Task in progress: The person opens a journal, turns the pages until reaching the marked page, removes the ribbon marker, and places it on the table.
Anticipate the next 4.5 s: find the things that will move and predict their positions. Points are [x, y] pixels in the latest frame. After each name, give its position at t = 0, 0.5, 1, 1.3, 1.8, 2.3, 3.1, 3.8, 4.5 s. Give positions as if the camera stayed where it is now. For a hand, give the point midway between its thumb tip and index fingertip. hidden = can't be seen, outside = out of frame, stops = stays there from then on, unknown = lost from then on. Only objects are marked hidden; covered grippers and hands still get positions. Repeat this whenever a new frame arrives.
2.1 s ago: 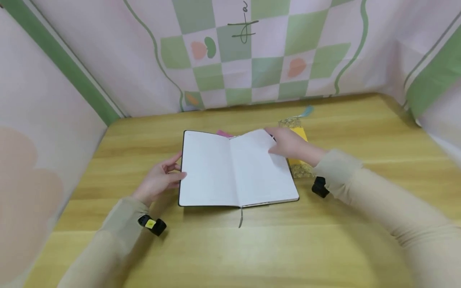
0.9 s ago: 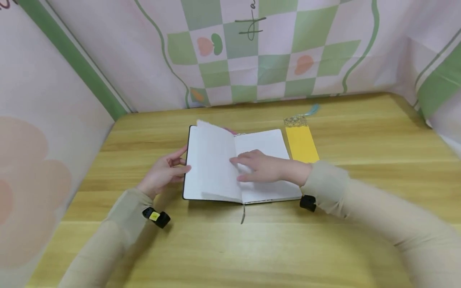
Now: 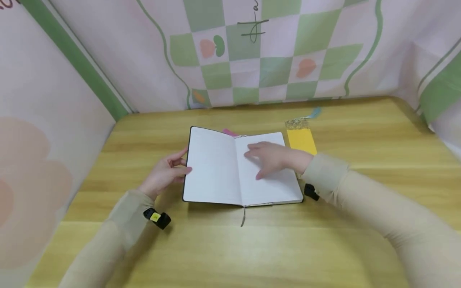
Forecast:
right hand: [260, 166] [273, 147] [275, 150] [284, 146] [286, 138] [255, 153] [237, 180] [251, 174] [273, 145]

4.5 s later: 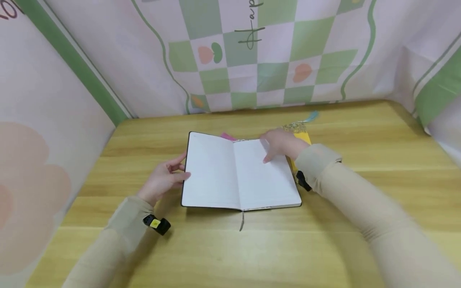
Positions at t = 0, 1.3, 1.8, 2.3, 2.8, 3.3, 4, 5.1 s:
right hand: [271, 148] [282, 142] [254, 149] [236, 178] [239, 180] [269, 157] [271, 148] [283, 143]

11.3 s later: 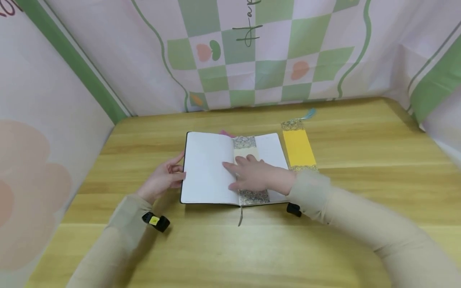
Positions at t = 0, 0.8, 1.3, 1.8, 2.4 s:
right hand: [235, 174] [233, 176] [266, 138] [267, 148] [264, 153]

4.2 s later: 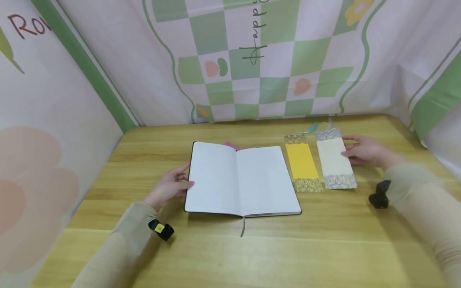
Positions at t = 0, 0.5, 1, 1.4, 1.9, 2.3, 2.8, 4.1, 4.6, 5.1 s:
right hand: [352, 145] [344, 148] [337, 141] [308, 148] [283, 153] [281, 154] [280, 156] [266, 145] [242, 178] [239, 185]

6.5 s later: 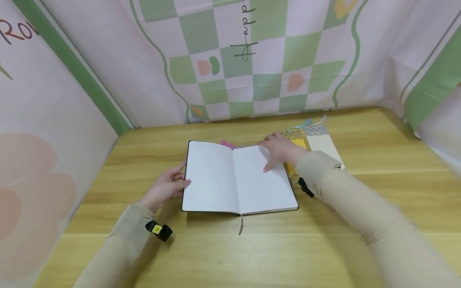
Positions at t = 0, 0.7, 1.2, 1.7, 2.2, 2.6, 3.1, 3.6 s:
right hand: [270, 157] [272, 159] [280, 147] [285, 148] [271, 146] [249, 160] [236, 182] [235, 187]

